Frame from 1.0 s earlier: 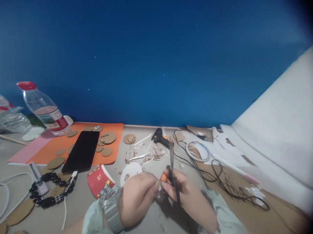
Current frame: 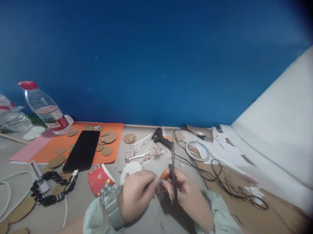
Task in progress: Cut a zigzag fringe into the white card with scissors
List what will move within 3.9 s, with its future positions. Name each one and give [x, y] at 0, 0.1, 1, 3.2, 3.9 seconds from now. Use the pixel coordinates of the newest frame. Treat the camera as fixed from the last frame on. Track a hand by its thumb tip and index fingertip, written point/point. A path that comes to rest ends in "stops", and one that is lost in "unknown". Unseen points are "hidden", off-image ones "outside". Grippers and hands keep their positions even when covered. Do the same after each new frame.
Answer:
black and orange scissors: [173, 174] [173, 174] [159, 188] [160, 183] [172, 174]
small white card piece: [160, 180] [160, 180] [149, 170] [151, 170] hidden
left hand: [156, 180]/[153, 193] [155, 180]/[153, 192] [148, 172]/[146, 184] [150, 171]/[150, 183] [158, 189]/[157, 199]
right hand: [162, 180]/[164, 182] [162, 181]/[165, 182] [159, 196]/[154, 208] [163, 188]/[158, 204] [161, 182]/[164, 182]

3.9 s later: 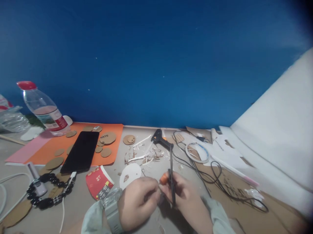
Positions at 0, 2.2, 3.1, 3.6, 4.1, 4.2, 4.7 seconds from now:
black and orange scissors: [171, 177] hidden [158, 189] stops
left hand: [157, 192]/[156, 203] [146, 174]/[146, 185] [149, 174]/[149, 185] [149, 175]/[149, 187] [148, 174]/[147, 186] stops

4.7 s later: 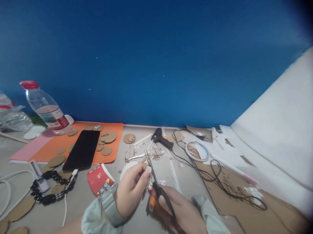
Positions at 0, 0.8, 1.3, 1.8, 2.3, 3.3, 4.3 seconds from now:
black and orange scissors: [156, 185] [172, 175] [173, 173] [173, 173] [158, 185] stops
small white card piece: [149, 169] [158, 182] [158, 180] [157, 180] [147, 164] [149, 169] [150, 169]
left hand: [147, 169]/[147, 181] [156, 187]/[157, 193] [154, 184]/[155, 189] [156, 180]/[157, 188] [145, 165]/[143, 178] [149, 168]/[148, 181] [150, 169]/[151, 180]
right hand: [157, 192]/[156, 205] [161, 182]/[161, 181] [161, 178]/[163, 178] [160, 177]/[164, 181] [154, 189]/[159, 203] [156, 188]/[156, 202] [157, 193]/[146, 194]

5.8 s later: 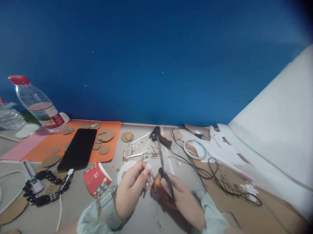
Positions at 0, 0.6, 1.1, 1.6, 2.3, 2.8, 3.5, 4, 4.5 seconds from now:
black and orange scissors: [163, 172] [173, 172] [172, 173] [164, 179] [154, 187] [154, 185] [153, 183] [155, 182] [153, 186]
small white card piece: [148, 166] [157, 181] [155, 179] [146, 169] stops
left hand: [148, 166]/[149, 179] [157, 183]/[159, 192] [154, 179]/[154, 190] [145, 169]/[146, 181] [146, 169]/[144, 181] [146, 168]/[145, 180] [146, 167]/[144, 179] [144, 168]/[145, 179] [145, 169]/[147, 180]
right hand: [158, 176]/[158, 189] [160, 176]/[162, 180] [162, 176]/[162, 183] unknown

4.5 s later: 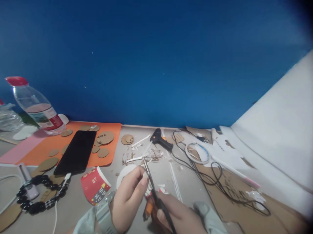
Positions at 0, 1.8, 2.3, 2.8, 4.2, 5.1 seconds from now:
black and orange scissors: [155, 194] [154, 192] [154, 193] [153, 193] [170, 180] [155, 191]
small white card piece: [146, 174] hidden [144, 174] [144, 173] [156, 186] [147, 175]
right hand: [152, 209]/[148, 215] [155, 202]/[152, 217] [151, 207]/[152, 219] [153, 205]/[153, 217] [157, 183]/[160, 187] [156, 202]/[151, 216]

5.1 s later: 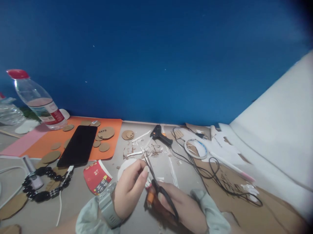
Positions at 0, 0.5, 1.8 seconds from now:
right hand: [156, 192]/[150, 204] [154, 193]/[150, 203] [155, 188]/[158, 201]

